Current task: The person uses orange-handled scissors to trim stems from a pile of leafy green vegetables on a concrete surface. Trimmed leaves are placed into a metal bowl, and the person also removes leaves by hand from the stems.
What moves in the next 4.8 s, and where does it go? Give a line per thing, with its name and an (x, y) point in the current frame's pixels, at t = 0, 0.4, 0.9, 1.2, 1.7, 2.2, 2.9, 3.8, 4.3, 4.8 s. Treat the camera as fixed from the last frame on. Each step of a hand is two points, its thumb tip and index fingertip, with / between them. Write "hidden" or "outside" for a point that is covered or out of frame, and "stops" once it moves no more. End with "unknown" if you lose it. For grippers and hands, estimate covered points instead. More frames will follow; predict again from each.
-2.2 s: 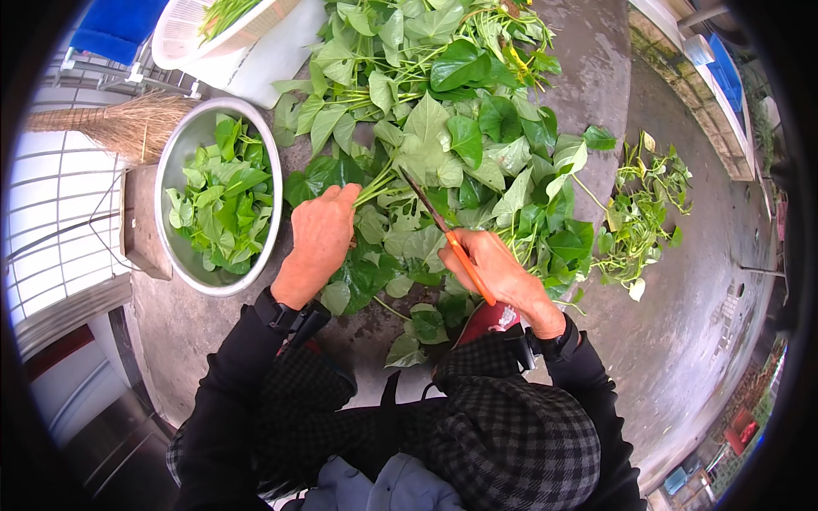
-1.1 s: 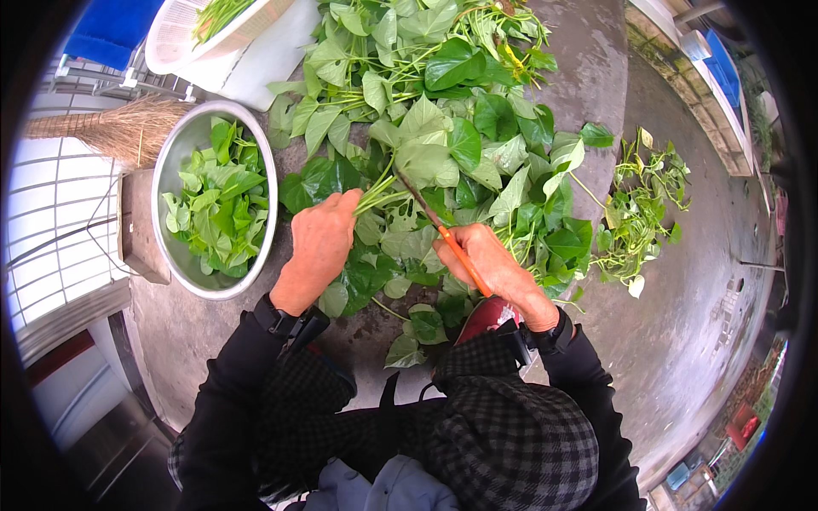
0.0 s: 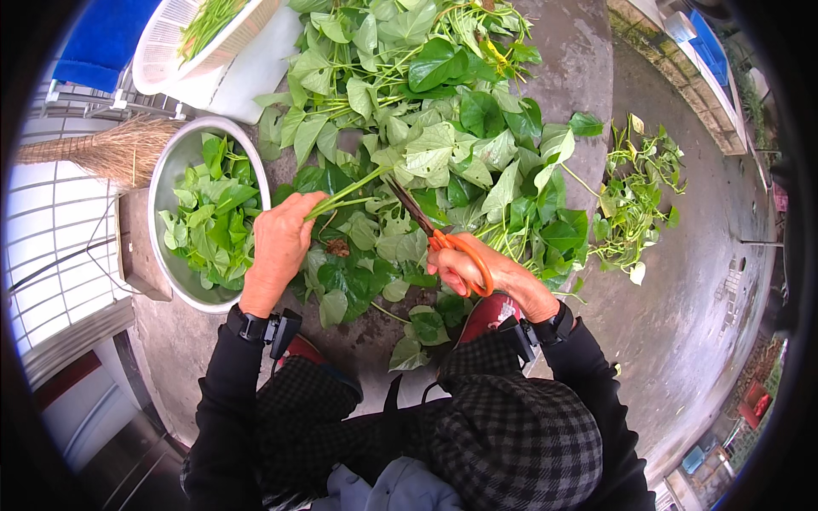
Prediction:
orange-handled scissors: (437, 238) (445, 217) (400, 295) (406, 327) (479, 289) stops
small bunch of green stems: (343, 197) (312, 166) (231, 3) hidden hidden hidden hidden hidden hidden hidden
large bunch of leafy stems: (537, 233) (537, 233) (537, 233) (537, 233) (537, 233) (523, 243) (518, 228) (526, 237) (533, 233) (552, 237)
left hand: (312, 216)/(319, 195) (302, 188)/(310, 192) (238, 23)/outside (471, 257)/(461, 241) (491, 254)/(465, 234) (490, 251)/(482, 250) (495, 230)/(486, 241) (498, 251)/(480, 238) (497, 254)/(494, 248) (529, 271)/(525, 267)
right hand: (437, 261)/(437, 274) (436, 235)/(446, 256) (398, 306)/(404, 300) (384, 316)/(376, 302) (511, 271)/(520, 273) (505, 266)/(514, 264) (512, 260)/(514, 258) (524, 273)/(524, 278) (520, 255)/(513, 255) (519, 251)/(518, 255)

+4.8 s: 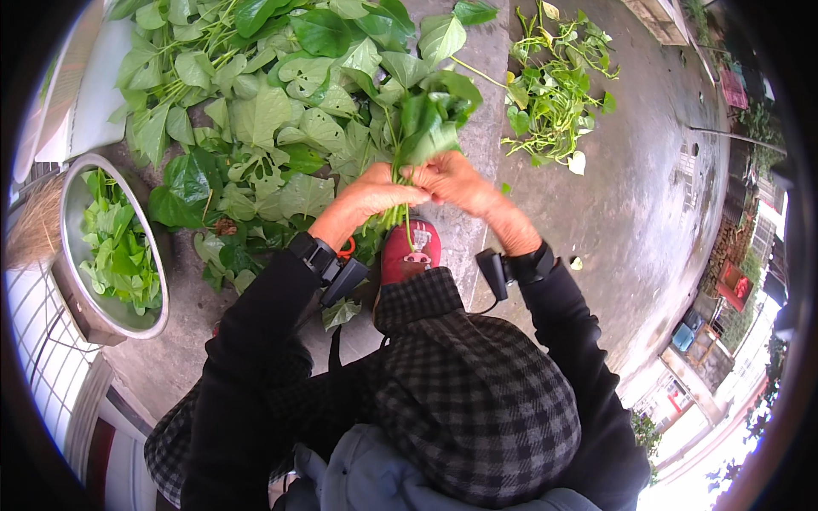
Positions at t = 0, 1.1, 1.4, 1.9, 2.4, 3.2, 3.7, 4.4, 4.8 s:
orange-handled scissors: (340, 253) (340, 253) (340, 253) (301, 262) (299, 246) (339, 168) (265, 215) (303, 196) (281, 193)
large bunch of leafy stems: (412, 156) (368, 125) (265, 96) (98, 197) (102, 195) (164, 162) (194, 164) stops
left hand: (431, 191)/(428, 186) (371, 167)/(368, 159) (289, 128)/(306, 113) (137, 171)/(154, 159) (156, 179)/(163, 174) (229, 170)/(232, 172) (257, 177)/(254, 171) (240, 158)/(252, 161) (239, 156)/(251, 163)
right hand: (413, 170)/(417, 174) (388, 173)/(384, 167) (384, 144)/(376, 124) (318, 256)/(322, 246) (331, 249)/(317, 229) (365, 161)/(361, 169) (315, 201)/(329, 177) (339, 191)/(351, 176) (325, 184)/(337, 163)

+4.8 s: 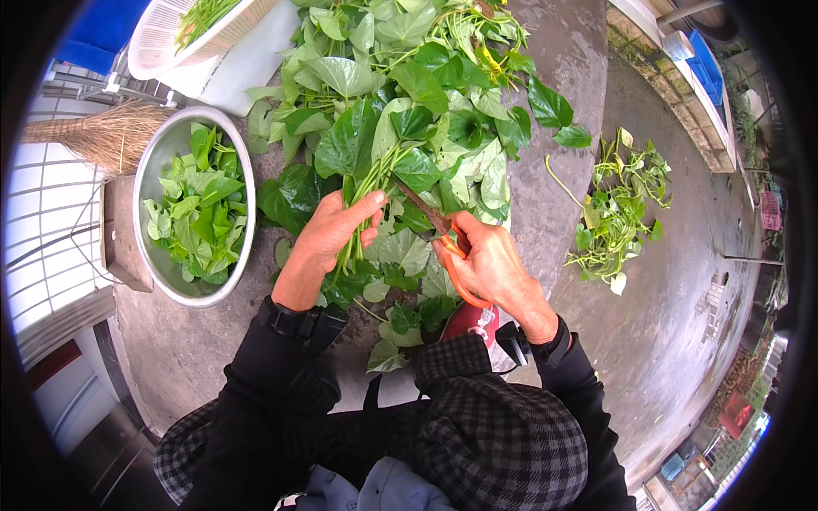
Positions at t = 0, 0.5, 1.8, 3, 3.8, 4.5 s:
orange-handled scissors: (446, 239) (448, 239) (447, 238) (493, 219) (506, 221) (458, 250)
large bunch of leafy stems: (368, 179) (364, 185) (369, 189) (378, 200) (372, 196) (367, 194)
left hand: (382, 193)/(383, 203) (387, 206)/(377, 211) (388, 214)/(382, 211) (390, 228)/(381, 225) (386, 226)/(380, 220) (387, 220)/(379, 214)
right hand: (442, 245)/(455, 231) (445, 242)/(460, 239) (440, 248)/(446, 234) (472, 225)/(468, 228) (485, 229)/(476, 225) (446, 262)/(447, 272)

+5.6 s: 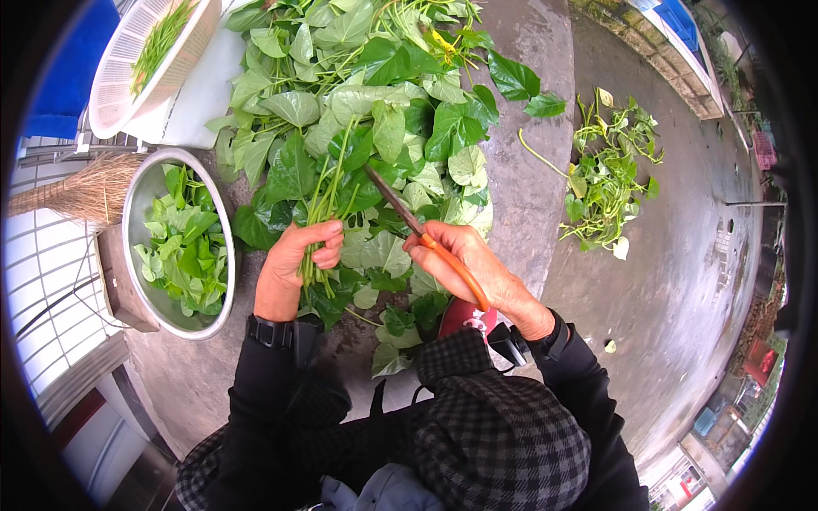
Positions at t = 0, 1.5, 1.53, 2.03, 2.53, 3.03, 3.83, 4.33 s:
orange-handled scissors: (427, 240) (422, 250) (423, 250) (423, 244) (423, 241) (456, 222) (414, 265) (422, 249)
large bunch of leafy stems: (326, 198) (332, 204) (333, 203) (334, 204) (336, 207) (334, 207) (343, 207) (347, 208)
left hand: (333, 224)/(330, 235) (358, 223)/(347, 219) (358, 223)/(348, 219) (358, 228)/(349, 220) (359, 234)/(352, 223) (354, 237)/(346, 225) (361, 231)/(355, 231) (365, 233)/(358, 229)
right hand: (420, 247)/(415, 247) (418, 266)/(408, 276) (419, 266)/(409, 275) (416, 257)/(416, 271) (412, 251)/(423, 269) (445, 228)/(445, 237) (414, 276)/(427, 263) (422, 255)/(429, 251)

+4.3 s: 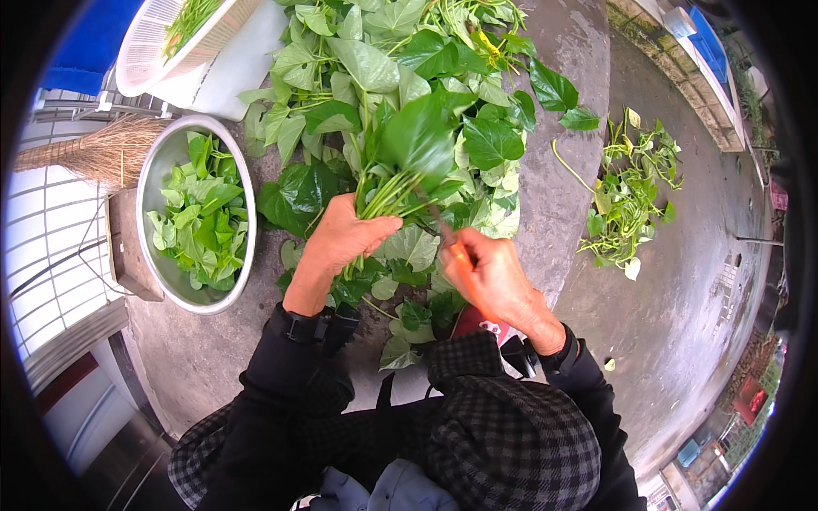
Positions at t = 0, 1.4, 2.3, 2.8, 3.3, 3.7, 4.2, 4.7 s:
orange-handled scissors: (452, 245) (447, 252) (463, 255) (452, 242) (466, 210) (473, 179) (471, 202) (485, 232)
large bunch of leafy stems: (381, 195) (373, 188) (359, 175) (372, 181) (355, 186) (377, 204) (393, 190) (342, 168)
left hand: (397, 223)/(389, 218) (393, 207)/(388, 205) (362, 190)/(364, 208) (375, 202)/(382, 212) (352, 214)/(369, 214) (377, 240)/(387, 236) (406, 211)/(410, 209) (361, 186)/(361, 183)
right hand: (452, 252)/(459, 248) (435, 263)/(442, 276) (456, 267)/(450, 270) (446, 254)/(441, 255) (450, 219)/(444, 217) (437, 183)/(436, 180) (429, 217)/(436, 201) (477, 241)/(463, 242)

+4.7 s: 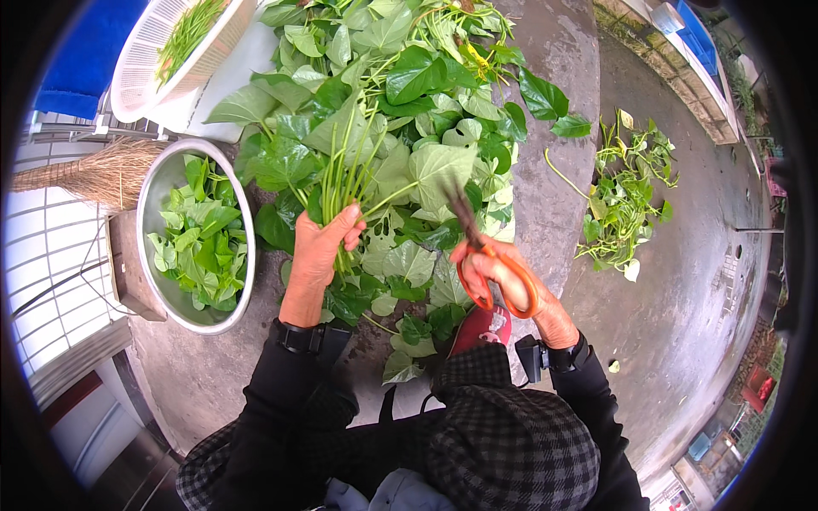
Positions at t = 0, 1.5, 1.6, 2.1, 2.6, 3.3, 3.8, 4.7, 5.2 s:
orange-handled scissors: (479, 247) (441, 230) (436, 213) (436, 186) (443, 191) (425, 196) (429, 191) outside (352, 87)
large bunch of leafy stems: (336, 189) (347, 186) (363, 191) (365, 193) (355, 194) (350, 193) (351, 197) (328, 161) (316, 173)
handful of trimmed green stalks: hidden hidden hidden (399, 231) (401, 234) (398, 233) (400, 230) (206, 5) hidden
left hand: (355, 207)/(356, 204) (374, 213)/(377, 212) (389, 220)/(392, 214) (390, 225)/(397, 212) (378, 219)/(391, 210) (373, 218)/(378, 208) (384, 222)/(387, 207) (347, 180)/(369, 177) (349, 195)/(362, 185)
right hand: (472, 256)/(458, 257) (416, 245)/(425, 231) (404, 241)/(420, 214) (394, 216)/(414, 195) (406, 214)/(422, 202) (386, 227)/(402, 195) (393, 225)/(407, 195) outside (332, 138)/(335, 105)

